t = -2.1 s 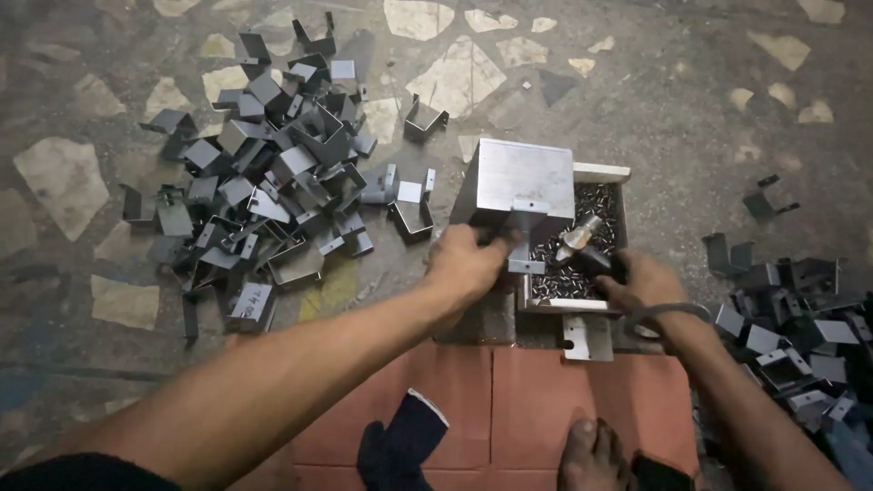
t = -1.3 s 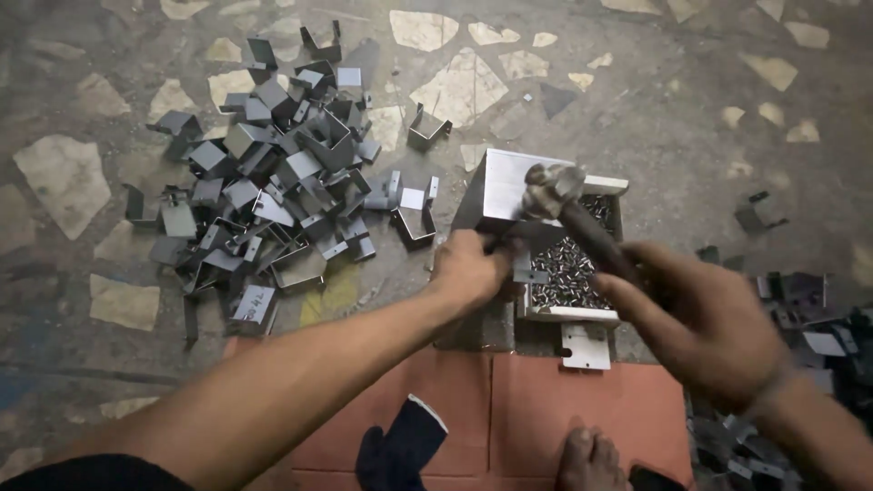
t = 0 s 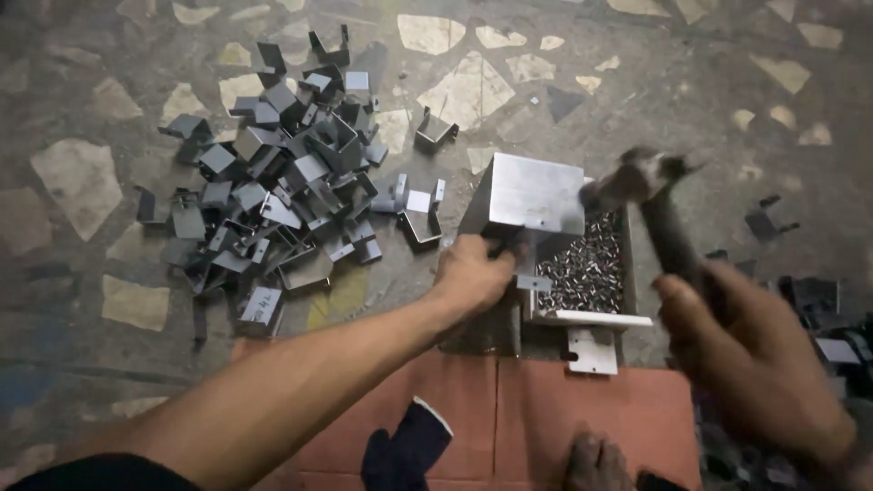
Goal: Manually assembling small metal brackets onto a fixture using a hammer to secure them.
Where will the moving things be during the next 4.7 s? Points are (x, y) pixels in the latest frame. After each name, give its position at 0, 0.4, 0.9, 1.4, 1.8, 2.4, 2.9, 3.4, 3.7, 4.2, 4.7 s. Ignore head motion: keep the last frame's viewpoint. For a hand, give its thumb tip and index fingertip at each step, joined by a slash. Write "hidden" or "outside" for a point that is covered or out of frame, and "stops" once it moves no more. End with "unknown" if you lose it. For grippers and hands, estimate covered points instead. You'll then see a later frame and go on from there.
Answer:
ball-peen hammer: (678, 252) (630, 285) (633, 285) (656, 297) stops
grey U-shaped metal bracket: (533, 255) (536, 263) (360, 62) (293, 64) stops
left hand: (521, 249)/(507, 253) (530, 269)/(537, 273) (358, 79)/(385, 82) (468, 288)/(482, 297) (469, 311)/(469, 316) (388, 322)/(390, 321) (396, 324)/(397, 320) (420, 327)/(420, 317) (570, 336)/(552, 320) (422, 343)/(427, 339) (434, 362)/(426, 355)
right hand: (668, 293)/(673, 311) (620, 298)/(635, 280) (595, 302)/(596, 292) (554, 297)/(563, 309) (581, 293)/(581, 272) (591, 276)/(591, 263) (595, 277)/(598, 268) (465, 357)/(434, 346) (465, 355)/(454, 344) (504, 365)/(500, 345) (546, 231)/(544, 219)

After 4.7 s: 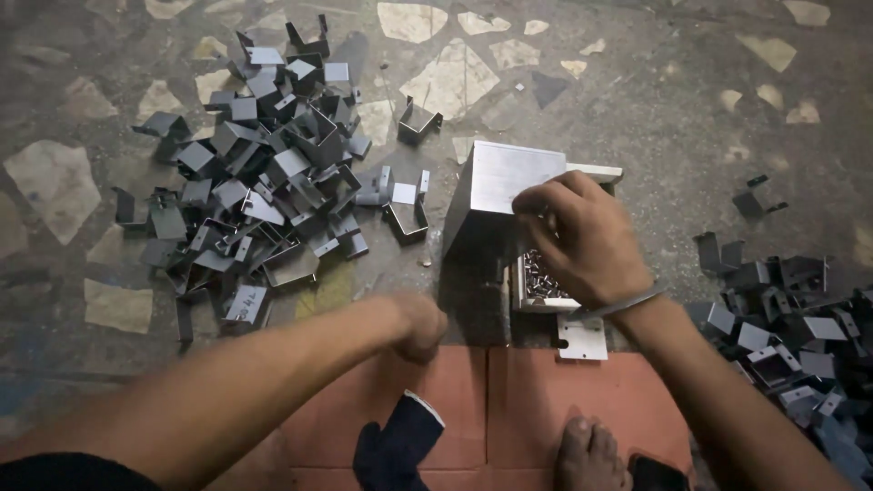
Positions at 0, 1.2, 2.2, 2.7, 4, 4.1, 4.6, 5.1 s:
ball-peen hammer: (622, 274) (622, 274) (622, 274) (622, 274) (622, 274) (622, 274) (606, 271) (769, 179)
grey U-shaped metal bracket: hidden hidden (539, 287) (519, 241) stops
left hand: (424, 354)/(417, 347) (415, 352)/(412, 345) (530, 286)/(537, 288) (504, 238)/(492, 251) stops
right hand: (526, 217)/(524, 205) (712, 279)/(749, 264) (555, 284)/(543, 266) (543, 224)/(545, 206) (541, 223)/(544, 206) (552, 215)/(556, 202) (594, 276)/(611, 260) (763, 198)/(727, 196)

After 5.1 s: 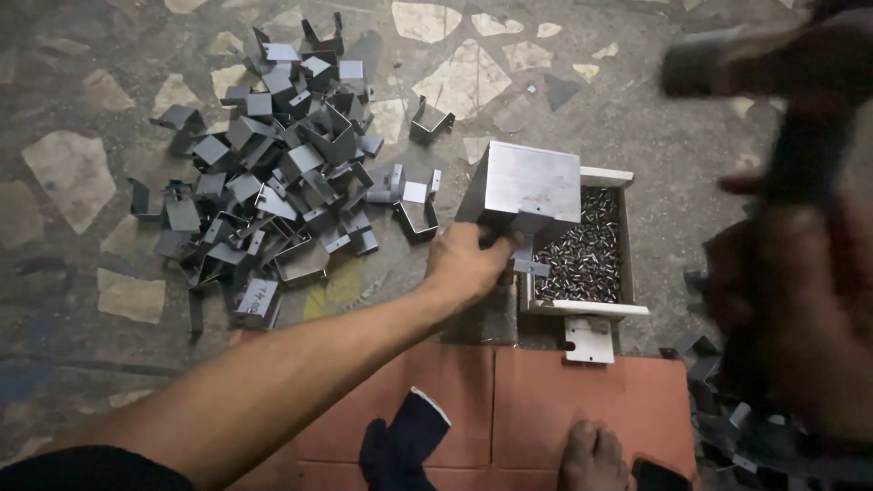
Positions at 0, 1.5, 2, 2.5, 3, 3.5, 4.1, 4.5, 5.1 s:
ball-peen hammer: (798, 184) (676, 252) (629, 258) (629, 285) (629, 285) (629, 285) (629, 285) (629, 285) hidden
grey U-shaped metal bracket: (532, 243) (529, 249) (516, 267) (524, 272) (529, 253) (512, 246) (521, 270) (520, 296) (523, 288)
left hand: (520, 236)/(503, 249) (514, 239)/(494, 249) (501, 269)/(496, 273) (521, 277)/(509, 265) (511, 242)/(524, 265) (501, 244)/(490, 256) (510, 261)/(504, 265) (512, 285)/(504, 279) (519, 279)/(516, 284)
right hand: (786, 203)/(746, 200) (665, 285)/(661, 288) (622, 271)/(635, 255) (552, 282)/(555, 271) (552, 257)/(554, 214) (543, 294)/(540, 283) (586, 283)/(578, 258) (614, 214)/(610, 205) (535, 231)/(534, 200)

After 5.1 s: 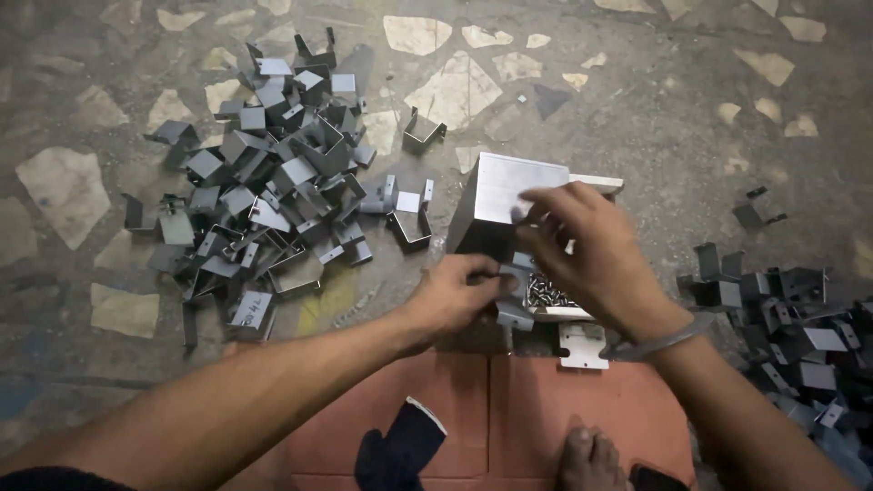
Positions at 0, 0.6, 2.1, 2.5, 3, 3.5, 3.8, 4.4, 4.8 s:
ball-peen hammer: hidden hidden (758, 197) (677, 241) (606, 279) (610, 279) (606, 280) (623, 288) (623, 288)
grey U-shaped metal bracket: (516, 292) (521, 251) (518, 249) (521, 252) (518, 257) (515, 256) (437, 254) (237, 59) (237, 59)
left hand: (511, 284)/(509, 288) (507, 250)/(498, 252) (509, 247)/(490, 277) (503, 253)/(483, 271) (504, 256)/(484, 276) (512, 253)/(500, 271) (443, 243)/(456, 247) (488, 313)/(483, 329) (501, 327)/(496, 341)
right hand: (525, 236)/(523, 206) (544, 232)/(545, 218) (728, 207)/(708, 226) (571, 411)/(582, 411) (582, 308)/(600, 315) (594, 283)/(611, 270) (587, 291)/(594, 267) (541, 294)/(548, 298) (567, 277)/(567, 260)

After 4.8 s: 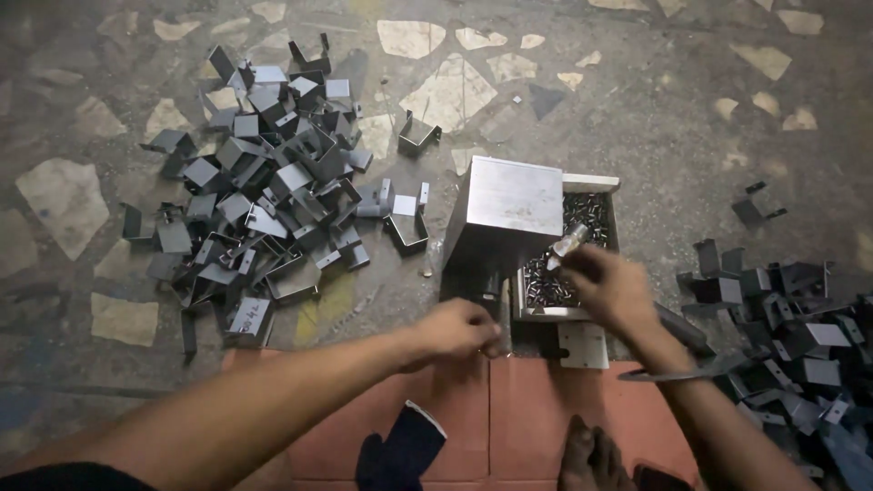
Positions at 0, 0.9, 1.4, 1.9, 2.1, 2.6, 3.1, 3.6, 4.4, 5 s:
grey U-shaped metal bracket: (718, 289) (718, 289) (718, 289) (718, 289) (718, 289) (718, 289) (705, 301) (583, 286) (517, 253) (517, 252)
left hand: (498, 329)/(493, 342) (490, 331)/(487, 343) (491, 336)/(486, 345) (494, 336)/(486, 349) (493, 342)/(485, 353) (513, 336)/(507, 346) (507, 347)/(498, 353) (554, 306)/(545, 274) (511, 250)/(495, 263) (510, 248)/(496, 262)
right hand: (563, 277)/(563, 260) (520, 234)/(519, 221) (587, 214)/(593, 187) (709, 334)/(738, 312) (691, 315)/(710, 281) (757, 260)/(761, 261) (687, 313)/(690, 304) (610, 251)/(578, 258) (540, 237)/(543, 222) (581, 219)/(591, 205)

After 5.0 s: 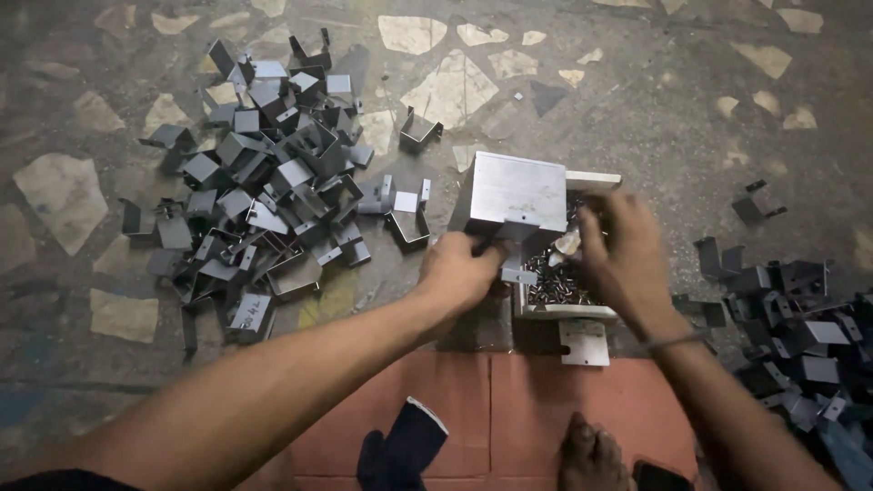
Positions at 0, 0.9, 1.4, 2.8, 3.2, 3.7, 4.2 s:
ball-peen hammer: (614, 282) (610, 257) (754, 262) (610, 281) (625, 291) stops
grey U-shaped metal bracket: (518, 248) (514, 251) (518, 250) (511, 263) (524, 291) (509, 283) (506, 272)
left hand: (511, 244)/(497, 258) (504, 246)/(491, 257) (509, 244)/(492, 260) (508, 266)/(499, 273) (513, 281)/(505, 293) (494, 265)/(497, 256) (502, 268)/(497, 272)
right hand: (583, 214)/(592, 200) (606, 256)/(604, 226) (568, 415)/(582, 423) (591, 266)/(605, 258) (553, 288)/(547, 286) (532, 318)/(526, 315) (560, 271)/(558, 271)

